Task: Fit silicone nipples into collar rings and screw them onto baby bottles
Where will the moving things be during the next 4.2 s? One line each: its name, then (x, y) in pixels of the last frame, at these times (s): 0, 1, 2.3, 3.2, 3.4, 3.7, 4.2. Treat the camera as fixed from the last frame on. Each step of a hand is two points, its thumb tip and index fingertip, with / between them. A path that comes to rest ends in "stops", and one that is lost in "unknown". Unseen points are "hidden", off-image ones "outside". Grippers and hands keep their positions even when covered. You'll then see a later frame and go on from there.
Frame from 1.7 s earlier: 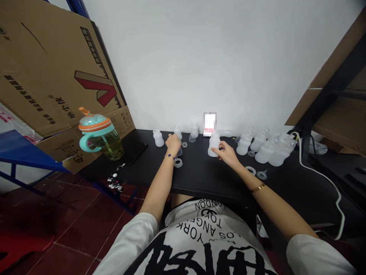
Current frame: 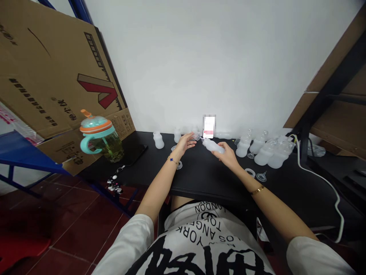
clear bottle cap: (195, 137) (195, 136) (201, 140) stops
left hand: (194, 132)/(195, 135) (192, 131)/(193, 134) (202, 139)/(201, 138) stops

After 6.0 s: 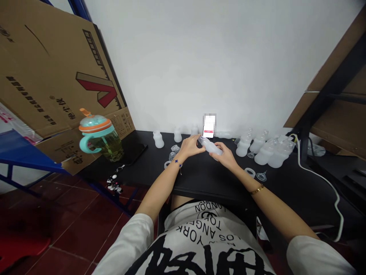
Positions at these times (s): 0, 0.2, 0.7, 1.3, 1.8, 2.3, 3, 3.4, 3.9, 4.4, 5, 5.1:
left hand: (204, 148)/(204, 136) (204, 147)/(203, 135) (206, 142)/(201, 130) (206, 141)/(201, 130) (206, 140)/(202, 134) (206, 141)/(202, 134) (206, 143)/(203, 129) (204, 145)/(201, 126) (202, 145)/(206, 130) stops
right hand: (210, 153)/(213, 146) (210, 153)/(213, 145) (213, 148)/(216, 143) (213, 149)/(216, 141) (212, 150)/(215, 142) (212, 150)/(215, 142) (211, 151)/(214, 144) (209, 152)/(209, 149) (208, 155)/(205, 155) (207, 152)/(206, 150) stops

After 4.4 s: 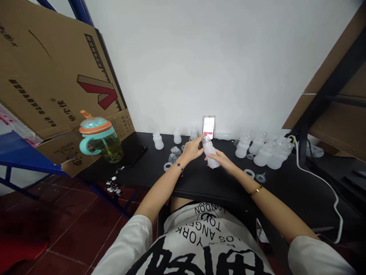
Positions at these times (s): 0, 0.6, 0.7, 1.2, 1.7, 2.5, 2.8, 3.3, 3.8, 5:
left hand: (203, 148)/(205, 134) (202, 148)/(206, 135) (202, 148)/(206, 134) (210, 147)/(206, 132) (209, 149)/(207, 138) (210, 148)/(206, 136) (212, 147)/(209, 138) (210, 144)/(205, 132) stops

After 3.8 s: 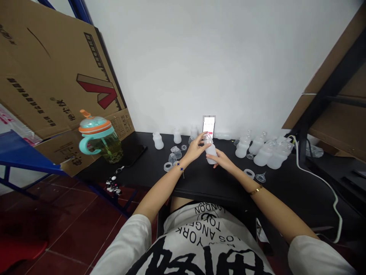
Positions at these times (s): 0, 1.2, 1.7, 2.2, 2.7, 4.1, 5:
frosted baby bottle: (210, 153) (210, 154) (210, 154) (210, 155) (213, 155) (290, 158) (279, 161)
clear bottle cap: (208, 140) (211, 142) (211, 143) (211, 143) (214, 144) (295, 147) (288, 149)
left hand: (211, 144)/(208, 131) (209, 145)/(212, 134) (212, 150)/(213, 135) (211, 151)/(214, 135) (213, 149)/(215, 136) (216, 153)/(217, 144) (216, 153)/(217, 149)
right hand: (206, 155)/(206, 151) (205, 157)/(205, 151) (204, 159)/(204, 153) (204, 159)/(204, 153) (208, 154)/(213, 139) (287, 142)/(287, 145) (282, 142)/(284, 145)

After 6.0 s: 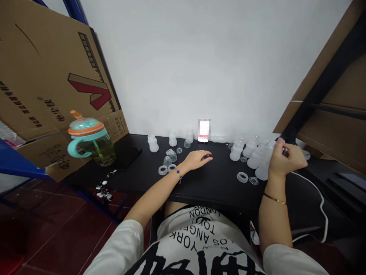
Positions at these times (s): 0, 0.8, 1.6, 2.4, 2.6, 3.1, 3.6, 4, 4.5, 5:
translucent collar ring: (242, 177) (242, 177) (242, 177) (217, 164) (215, 162) (215, 161) (211, 154) (213, 153) (207, 147) (207, 143)
left hand: (212, 158)/(212, 155) (206, 166)/(204, 166) (206, 166)/(206, 165) (217, 172)/(218, 156) (217, 169)/(219, 158) (218, 169)/(219, 161) (212, 163)/(214, 153) (210, 164)/(213, 149) (208, 156)/(208, 148) (211, 149)/(208, 145)
right hand: (278, 139)/(274, 146) (209, 166)/(208, 167) (241, 166)/(236, 164) (219, 163)/(218, 164) (217, 161)/(218, 164) (216, 161)/(216, 164) (239, 169)/(237, 163) (248, 177)/(248, 172) (247, 174)/(249, 169) (253, 183)/(244, 175)

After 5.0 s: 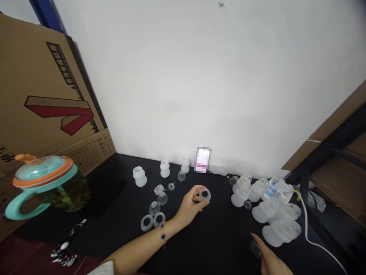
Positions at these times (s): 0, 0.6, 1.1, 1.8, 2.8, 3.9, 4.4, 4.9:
translucent collar ring: (205, 195) (192, 187) (192, 188) (194, 186) (193, 185) (198, 191) stops
clear silicone nipple: (256, 248) (201, 186) (208, 187) (201, 190) (198, 190) stops
left hand: (210, 201)/(206, 190) (198, 191)/(193, 182) (198, 192)/(193, 183) (197, 189)/(193, 181) (193, 185)/(194, 183) (201, 195)/(199, 185) stops
right hand: (260, 248)/(248, 231) (205, 185)/(204, 186) (211, 185)/(211, 187) (203, 193)/(203, 187) (206, 189)/(202, 186) (208, 187)/(202, 185) (205, 189)/(201, 187) (202, 192)/(200, 189)

